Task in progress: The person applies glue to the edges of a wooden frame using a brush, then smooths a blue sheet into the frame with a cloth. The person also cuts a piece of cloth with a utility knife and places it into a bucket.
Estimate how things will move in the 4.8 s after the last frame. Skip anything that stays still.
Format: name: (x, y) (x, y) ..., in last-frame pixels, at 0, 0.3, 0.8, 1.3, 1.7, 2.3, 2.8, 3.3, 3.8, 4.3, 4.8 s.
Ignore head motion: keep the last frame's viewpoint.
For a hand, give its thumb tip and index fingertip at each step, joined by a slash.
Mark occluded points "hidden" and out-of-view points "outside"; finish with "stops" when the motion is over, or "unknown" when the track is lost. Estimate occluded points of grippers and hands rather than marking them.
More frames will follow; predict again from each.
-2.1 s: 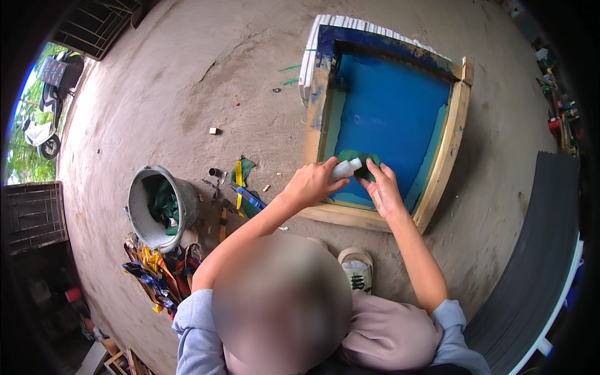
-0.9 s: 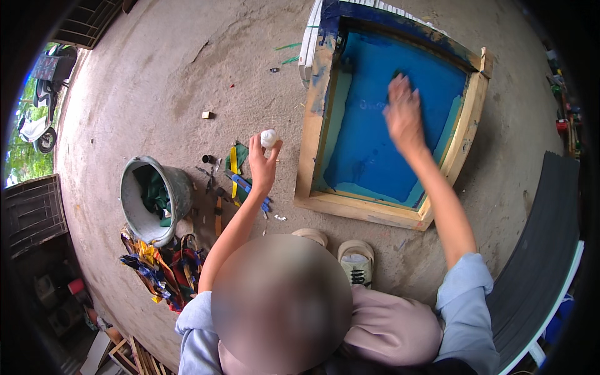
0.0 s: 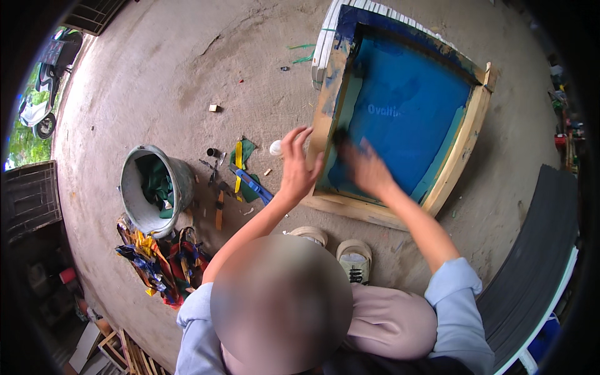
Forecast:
dark green cloth piece: (342, 141) (390, 92) (394, 163) (401, 82) (398, 97) (346, 138) (376, 80) (354, 138) (371, 163) (429, 133) (424, 114)
wooden frame with blue screen: (401, 120) (397, 126) (385, 145) stops
left hand: (320, 153)/(302, 126) (334, 131)/(314, 107) (322, 148)/(304, 124) (318, 156)/(301, 135) (318, 154)/(300, 134) (320, 155)/(302, 132) (318, 156)/(300, 132) (314, 157)/(294, 129) (314, 152)/(295, 122) (319, 161)/(301, 132) (315, 162)/(312, 134)
right hand: (350, 170)/(345, 148) (387, 133)/(382, 102) (392, 172)/(400, 142) (378, 118)/(381, 96) (372, 132)/(380, 107) (359, 149)/(350, 132) (359, 111)/(366, 89) (367, 152)/(370, 131) (372, 187)/(369, 167) (401, 152)/(422, 136) (380, 136)/(401, 116)

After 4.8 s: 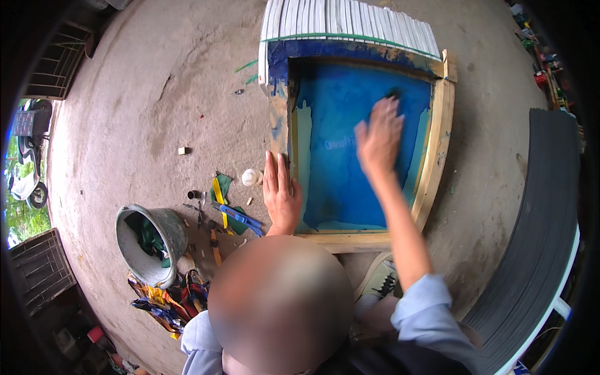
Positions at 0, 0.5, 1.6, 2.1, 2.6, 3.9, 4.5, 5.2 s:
small white plastic bottle: (251, 177) (251, 177) (251, 177) (251, 177) (251, 177) (251, 177) (254, 182) (366, 192)
dark green cloth piece: (392, 98) (373, 113) (356, 78) (320, 141) (397, 105) (346, 193) (337, 179) (385, 183)
left hand: (292, 181)/(279, 154) (293, 183)/(285, 155) (287, 182)/(283, 157) (287, 183)/(283, 159) (291, 185)/(287, 156) (286, 201)/(272, 172) (268, 181)/(255, 168) (363, 201)/(358, 180)
right hand: (352, 135)/(368, 108) (343, 145)/(356, 119) (321, 118)/(335, 87) (322, 162)/(326, 133) (361, 140)/(378, 111) (353, 205)/(340, 199) (347, 181)/(347, 166) (394, 177)/(389, 172)

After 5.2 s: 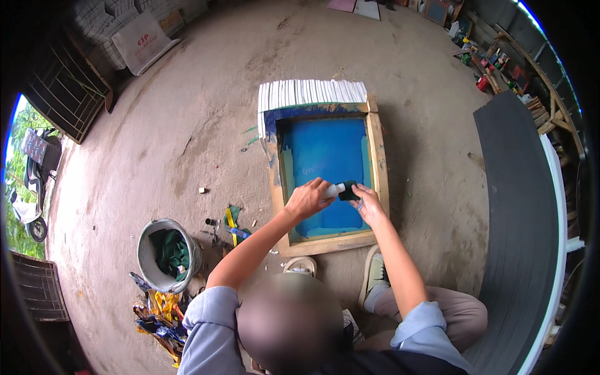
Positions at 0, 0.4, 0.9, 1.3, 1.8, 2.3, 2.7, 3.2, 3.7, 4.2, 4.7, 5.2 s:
small white plastic bottle: (333, 190) (334, 190) (254, 191) (255, 210) (256, 203) stops
dark green cloth piece: (349, 190) (346, 190) (360, 165) (329, 208) (334, 180) (355, 147) (324, 203) (320, 176) (316, 148) (336, 159) (355, 135) (353, 170)
left hand: (333, 200)/(328, 186) (332, 199)/(328, 186) (267, 192)/(258, 188) (262, 211)/(251, 202) (282, 202)/(272, 184) (284, 202)/(273, 182) (283, 200)/(271, 180) (285, 202)/(272, 183) (284, 203)/(272, 184) (283, 204)/(272, 185) (286, 205)/(273, 185) (281, 203)/(270, 185)
right hand: (353, 184)/(350, 183) (349, 184)/(345, 184) (364, 161)/(367, 158) (325, 231)/(319, 207) (324, 202)/(323, 180) (339, 170)/(345, 151) (328, 212)/(322, 197) (341, 173)/(345, 156) (319, 156)/(320, 140) (327, 180)/(328, 163) (342, 148)/(350, 133) (343, 182)/(348, 166)

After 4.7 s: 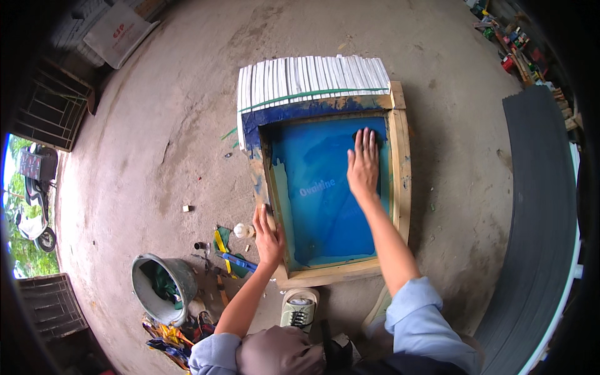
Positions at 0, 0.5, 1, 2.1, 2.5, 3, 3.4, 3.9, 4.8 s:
dark green cloth piece: (366, 139) (362, 185) (356, 166) (374, 150) (366, 188) (359, 206) (353, 221) (353, 221) hidden
grey bucket: (164, 289) (164, 289) (164, 289) (164, 289) (164, 289) (164, 289) (164, 289) (164, 287) (181, 300)
bunch of green and blue fabric scraps: (165, 285) (165, 285) (165, 285) (165, 285) (165, 285) (165, 285) (165, 285) (165, 285) (201, 290)
left hand: (280, 227)/(261, 205) (273, 226)/(257, 207) (275, 226)/(258, 207) (276, 227)/(262, 206) (287, 229)/(276, 202) (212, 298)/(200, 284) (199, 317)/(181, 312) (193, 312)/(180, 310) (183, 329)/(177, 326)
right hand: (347, 153)/(358, 132) (349, 196)/(355, 176) (343, 182)/(344, 163) (353, 187)/(357, 165) (358, 200)/(350, 184) (249, 241)/(239, 227) (221, 279)/(218, 272) (203, 285)/(189, 288) (183, 277)/(179, 277)

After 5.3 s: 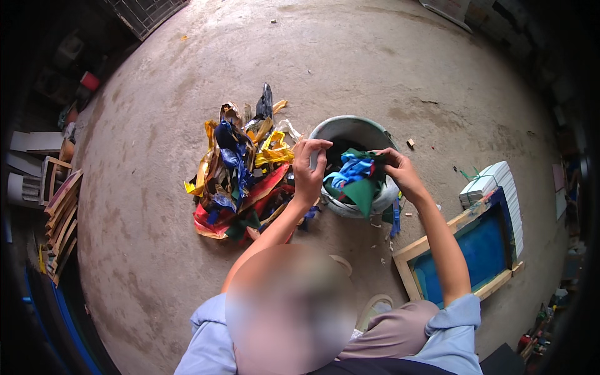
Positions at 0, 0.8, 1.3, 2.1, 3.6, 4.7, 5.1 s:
light blue cloth piece: (355, 168) (345, 176) (381, 151) (378, 166) (493, 286) (475, 273) (491, 260)
bunch of green and blue fabric scraps: (356, 180) (349, 191) (360, 179) stops
left hand: (321, 154)/(326, 146) (320, 171)/(325, 163) (365, 147)/(368, 130) (333, 164)/(331, 164) (494, 276)/(482, 276) (453, 255)/(454, 252) (445, 229)/(451, 227)
right hand: (382, 167)/(377, 156) (357, 167)/(357, 163) (398, 137)/(391, 130) (386, 161)/(386, 149) (498, 289)/(497, 286) (481, 273)/(479, 272) (478, 263)/(489, 260)

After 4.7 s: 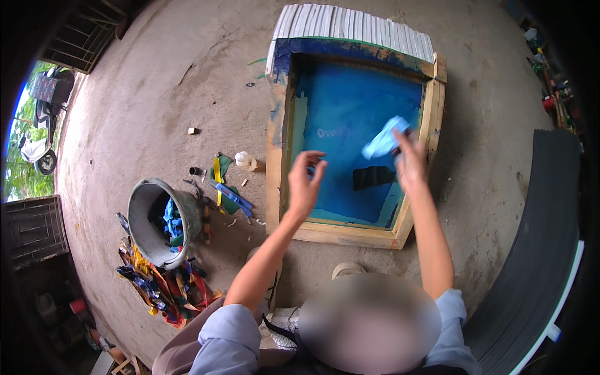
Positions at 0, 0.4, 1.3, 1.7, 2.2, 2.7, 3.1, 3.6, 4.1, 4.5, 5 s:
dark green cloth piece: (373, 177) (373, 177) (373, 177) (373, 177) (373, 177) (373, 177) (373, 177) (373, 177) (373, 177) (365, 187) (359, 179)
light blue cloth piece: (385, 138) (393, 98) (337, 128) (405, 113) (378, 136) (346, 138) (343, 106) (320, 126) (325, 151) (317, 194) (317, 194)
left hand: (324, 161)/(322, 157) (286, 151)/(287, 142) (283, 153)/(286, 147) (282, 153)/(287, 147) (280, 153)/(284, 147) (279, 154)/(282, 147) (285, 156)/(293, 147) (286, 158)/(293, 142) (292, 190)/(299, 168) (284, 216)/(285, 204) (261, 225)/(266, 209)
right hand: (391, 132)/(392, 129) (382, 121)/(390, 104) (336, 155)/(337, 133) (379, 127)/(392, 111) (354, 153)/(374, 130) (328, 163)/(343, 134) (322, 131)/(336, 107) (316, 148)/(312, 129) (323, 172)/(323, 150) (365, 179)/(357, 173) (366, 175)/(371, 168)

